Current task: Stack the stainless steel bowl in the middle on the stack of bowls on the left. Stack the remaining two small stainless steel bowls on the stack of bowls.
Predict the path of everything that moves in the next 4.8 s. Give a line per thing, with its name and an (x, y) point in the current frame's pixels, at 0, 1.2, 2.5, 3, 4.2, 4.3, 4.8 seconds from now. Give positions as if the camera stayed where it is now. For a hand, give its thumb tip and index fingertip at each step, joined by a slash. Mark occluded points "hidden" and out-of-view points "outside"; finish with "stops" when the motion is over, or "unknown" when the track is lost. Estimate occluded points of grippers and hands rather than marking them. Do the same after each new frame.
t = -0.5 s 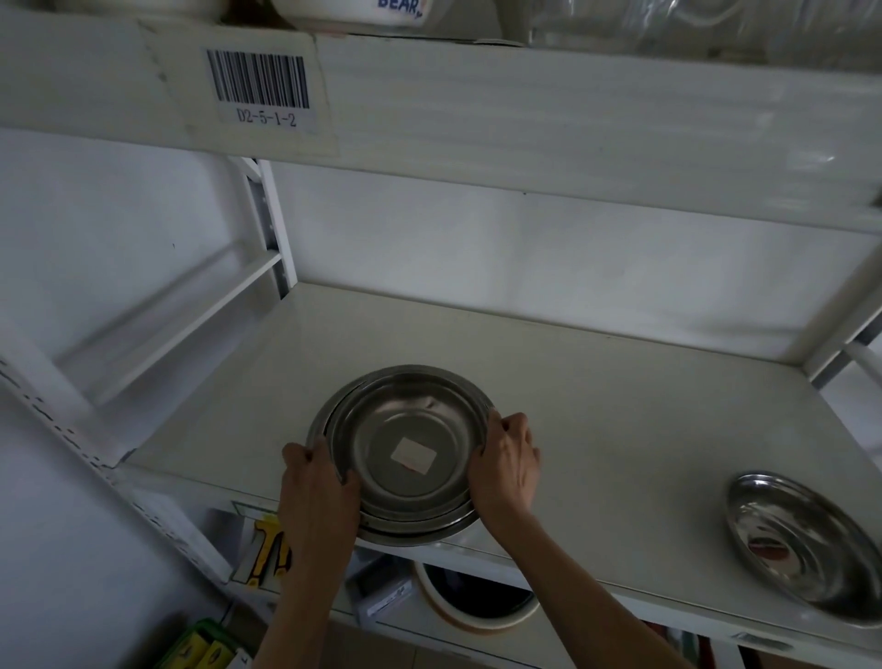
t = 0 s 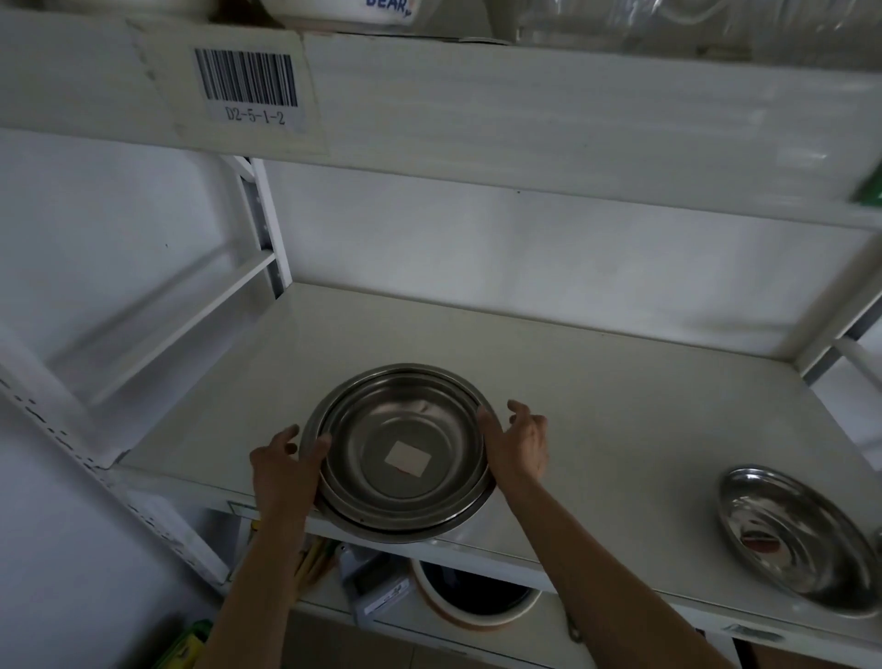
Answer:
stack of large stainless steel bowls: (402, 451) (526, 455) stops
small steel bowl with red sticker: (797, 538) (797, 538) (797, 538) (789, 534) (697, 406) (664, 392) (553, 391)
smallest plain steel bowl: hidden outside outside outside (855, 457) (822, 431) (673, 365)
left hand: (328, 435)/(300, 430) (454, 418)/(454, 427) (748, 504)/(713, 479) (746, 547)/(713, 532) (655, 416)/(653, 421) (624, 399)/(624, 406) (521, 398)/(527, 399)
right hand: (483, 409)/(508, 405) (615, 431)/(608, 445) outside outside outside (871, 477)/(849, 473) (722, 396)/(700, 401)

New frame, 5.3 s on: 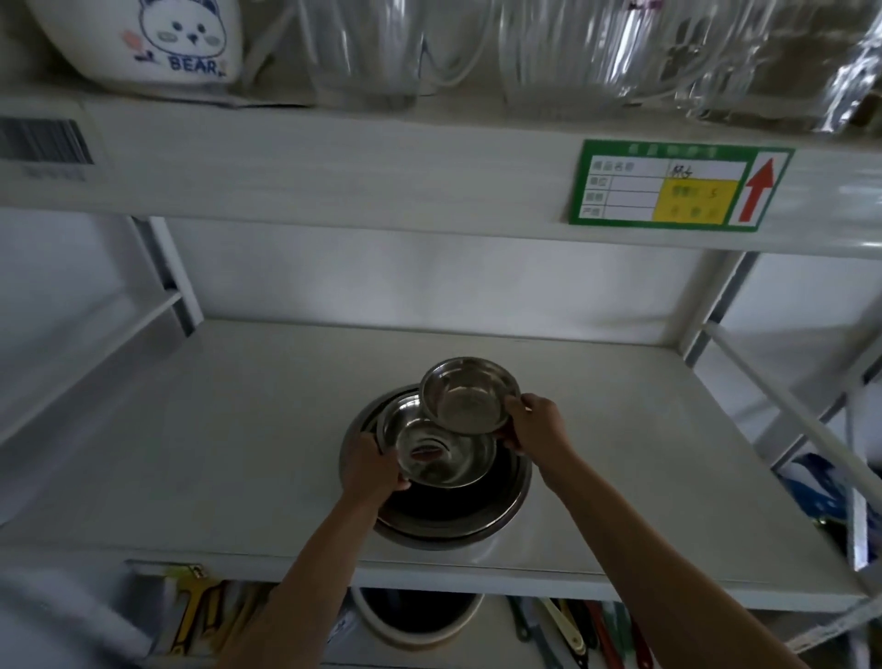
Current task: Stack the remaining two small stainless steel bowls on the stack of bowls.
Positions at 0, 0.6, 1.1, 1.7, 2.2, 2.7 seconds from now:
smallest plain steel bowl: (469, 396) (443, 438) (436, 452) stops
left hand: (396, 452)/(406, 457) (392, 462)/(392, 457) (377, 429)/(369, 430) (405, 441)/(343, 422) stops
right hand: (507, 400)/(500, 416) (482, 431)/(484, 443) (465, 432)/(482, 449) (474, 436)/(514, 426) stops

